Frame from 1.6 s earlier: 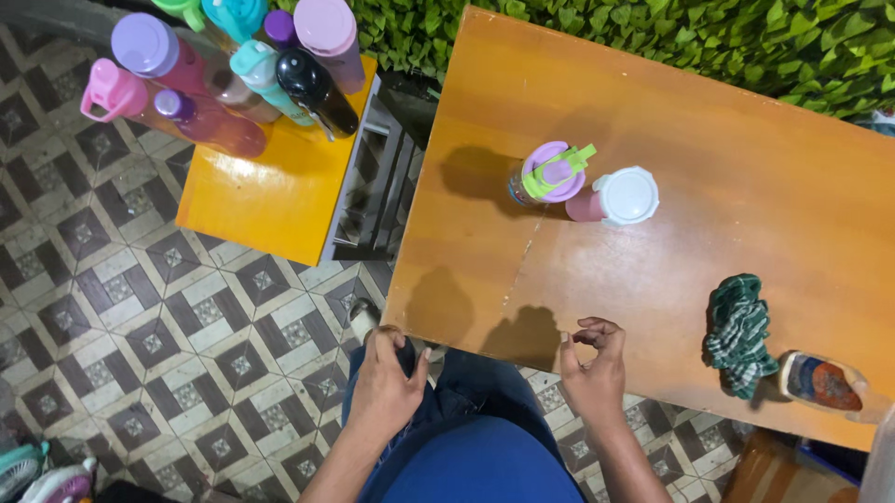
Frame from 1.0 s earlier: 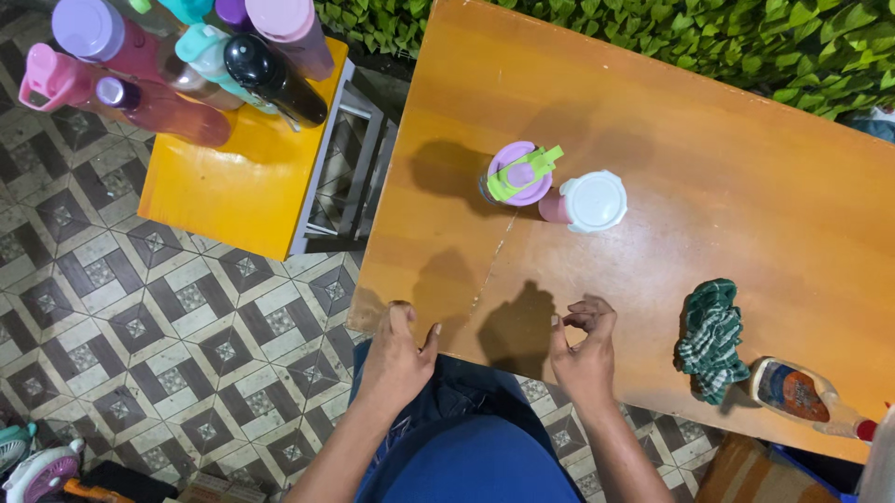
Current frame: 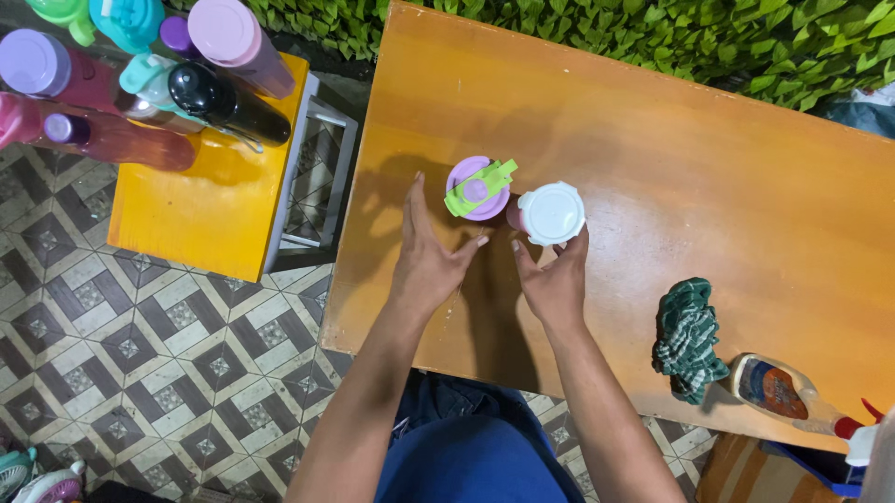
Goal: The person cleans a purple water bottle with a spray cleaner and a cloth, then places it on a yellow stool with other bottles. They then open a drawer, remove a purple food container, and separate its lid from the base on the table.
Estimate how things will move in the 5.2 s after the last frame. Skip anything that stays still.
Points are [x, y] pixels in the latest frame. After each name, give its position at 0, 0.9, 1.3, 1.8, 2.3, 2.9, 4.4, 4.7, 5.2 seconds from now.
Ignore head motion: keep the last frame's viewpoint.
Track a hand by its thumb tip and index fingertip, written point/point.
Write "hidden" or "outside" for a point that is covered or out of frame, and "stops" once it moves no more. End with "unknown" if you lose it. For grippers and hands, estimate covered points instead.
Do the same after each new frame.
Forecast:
clear bottle with lilac lid and green latch: [477, 189] [405, 276] [313, 314] [267, 312] [152, 275] [103, 201] [169, 173] [163, 167] [168, 164]
pink bottle with white lid: [545, 214] [525, 269] [479, 295] [428, 306] [299, 299] [222, 234] [218, 181] [218, 177] [228, 180]
left hand: [486, 241]/[418, 174] [433, 303]/[369, 252] [351, 334]/[288, 296] [303, 332]/[190, 308] [216, 300]/[132, 250] [181, 227]/[135, 181] [215, 205]/[194, 191] [210, 201]/[189, 186] [218, 201]/[197, 186]
right hand: [514, 243]/[568, 202] [497, 285]/[546, 239] [459, 311]/[495, 263] [413, 319]/[431, 283] [297, 310]/[312, 277] [225, 253]/[241, 221] [209, 197]/[249, 168] stops

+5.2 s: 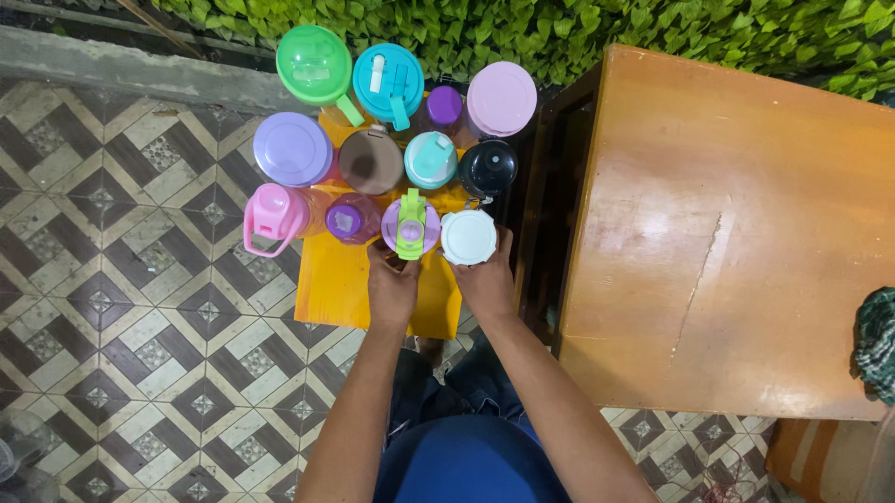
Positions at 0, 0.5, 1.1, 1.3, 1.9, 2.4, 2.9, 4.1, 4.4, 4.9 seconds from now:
clear bottle with lilac lid and green latch: [410, 229] [404, 201] [404, 201] [404, 201] [404, 201] [404, 201] [404, 201] [404, 201] [404, 201] hidden
pink bottle with white lid: [467, 238] [445, 203] stops
left hand: [420, 255]/[393, 241] [423, 280]/[403, 258] [494, 358]/[487, 327] [531, 352]/[523, 309] [595, 337]/[581, 305] [641, 343]/[623, 327] [661, 337]/[657, 308] [644, 335]/[638, 305] [646, 336]/[639, 305] [720, 335]/[711, 293]
right hand: [441, 255]/[470, 223] [452, 265]/[493, 227] [626, 371]/[679, 345] [653, 374]/[720, 349] [716, 353]/[756, 328] [754, 350]/[789, 335] [759, 333]/[801, 308] [762, 323]/[792, 307] [771, 324]/[796, 309] [856, 386]/outside

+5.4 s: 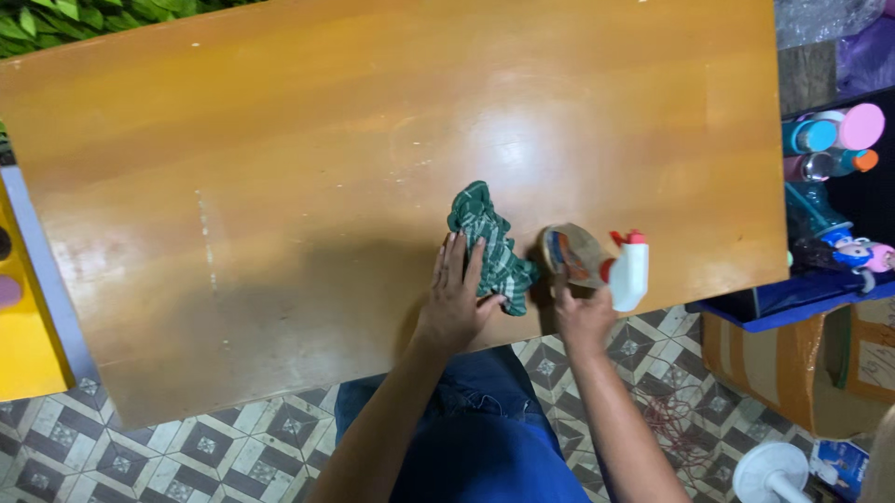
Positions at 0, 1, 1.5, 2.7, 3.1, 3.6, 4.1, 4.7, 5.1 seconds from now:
green checked cloth: [489, 247] [489, 226] [531, 221] stops
spray bottle with white and red trigger: [587, 261] [565, 238] [588, 232] stops
black drawer with yellow front: hidden hidden hidden hidden [471, 321] [442, 339] [439, 358] [441, 356] [434, 368]
left hand: [505, 300]/[479, 238] [491, 274]/[455, 225] [410, 328]/[383, 294] [365, 371]/[334, 341] [365, 372]/[334, 342] [366, 394]/[331, 377] [362, 392]/[345, 391] [369, 399]/[363, 406] [369, 401]/[364, 413]
right hand: [563, 274]/[583, 282] [532, 254]/[562, 228] [534, 283]/[568, 258] [473, 299]/[472, 289] [479, 316]/[469, 312] [502, 332]/[493, 333] [505, 357]/[495, 359] [519, 372]/[512, 369] [509, 385]/[526, 361]

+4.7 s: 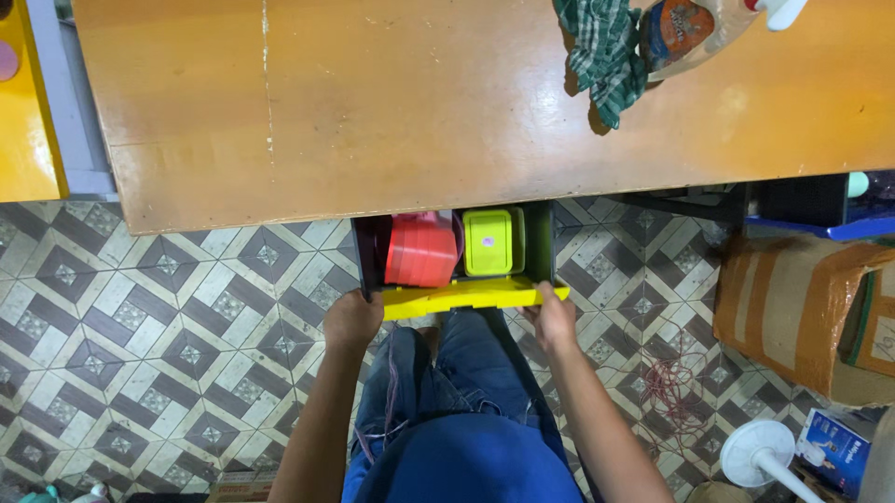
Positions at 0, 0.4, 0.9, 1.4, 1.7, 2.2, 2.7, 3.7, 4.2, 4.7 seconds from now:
black drawer with yellow front: [459, 257] [450, 268] [447, 273] [445, 289] [450, 307] [451, 329] [468, 337] [538, 337] [463, 221] [468, 143]
left hand: [375, 289]/[366, 301] [372, 299]/[363, 315] [367, 316]/[344, 289] [371, 358]/[356, 338] [373, 387]/[360, 365] [369, 416]/[353, 390] [370, 432]/[352, 402] [391, 469]/[364, 415] [332, 361]/[301, 319] [321, 283]/[264, 218]
right hand: [542, 284]/[531, 285] [533, 289]/[553, 268] [537, 303]/[548, 292] [539, 323]/[548, 328] [549, 350]/[554, 345] [561, 386]/[572, 356] [578, 404]/[592, 376] [705, 453]/[726, 415] [642, 306]/[656, 260] [634, 231]/[665, 150]

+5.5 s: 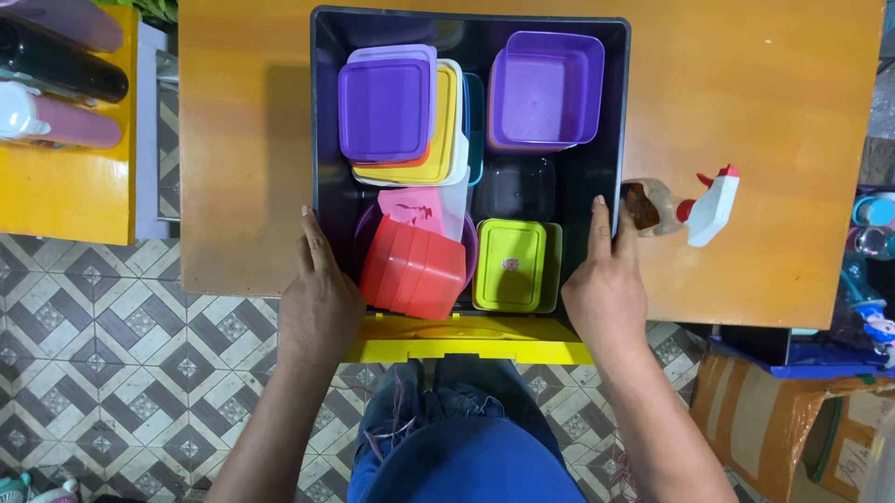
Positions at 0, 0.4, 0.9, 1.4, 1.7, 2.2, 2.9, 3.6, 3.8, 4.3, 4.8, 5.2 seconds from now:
spray bottle with white and red trigger: [667, 208] [667, 208] [667, 208] [667, 208] [667, 208] [652, 207] [656, 258] [656, 250] stops
black drawer with yellow front: [467, 182] [470, 174] [471, 170] [475, 169] [469, 166] [469, 164] [467, 153] [467, 153] [450, 121] [411, 61] [478, 47] [615, 39]
left hand: [340, 272]/[297, 213] [340, 255]/[312, 186] [347, 246]/[314, 181] [347, 248]/[314, 183] [342, 247]/[307, 179] [340, 245]/[306, 177] [331, 233]/[291, 186] [331, 297]/[290, 277] [286, 241]/[230, 219] [398, 229]/[307, 174] [388, 183]/[316, 87] [477, 142]/[435, 51]
right hand: [593, 268]/[602, 197] [581, 255]/[583, 188] [578, 240]/[598, 189] [632, 266]/[646, 255] [609, 250]/[665, 237] [609, 222]/[644, 215] [613, 277]/[654, 259] [562, 345]/[578, 305] [523, 328]/[538, 296] [427, 290]/[436, 272] [678, 84]/[690, 68] [765, 118]/[782, 120]

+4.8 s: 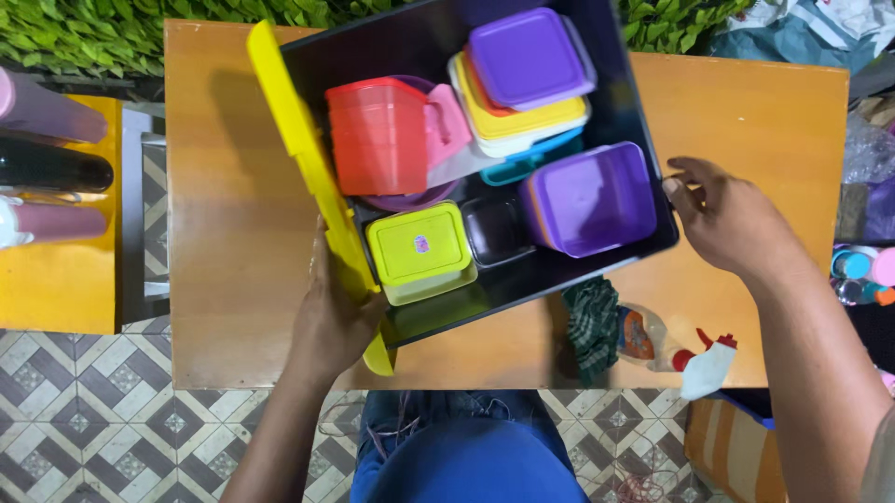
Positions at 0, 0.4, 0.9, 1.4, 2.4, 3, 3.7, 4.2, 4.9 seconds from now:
black drawer with yellow front: [468, 165] [598, 140] [721, 162] [768, 165] [799, 159] [799, 155] [785, 156] stops
stack of purple and orange containers: [590, 200] [590, 200] [590, 200] [590, 200] [590, 200] [825, 230] [867, 236] [855, 247] [566, 308]
left hand: [385, 291]/[309, 213] [471, 240]/[425, 157] [598, 227]/[567, 146] [634, 223]/[606, 146] [651, 216]/[615, 144] [658, 219]/[623, 145] [643, 227]/[601, 154] [702, 265]/[658, 177] [509, 273]/[512, 241]
right hand: [665, 185]/[675, 165] [751, 201]/[767, 201] [861, 234]/[872, 230] outside [893, 232]/outside [832, 218]/[828, 194] [856, 233]/[850, 228] [864, 249]/[849, 253] [651, 318]/[661, 323]

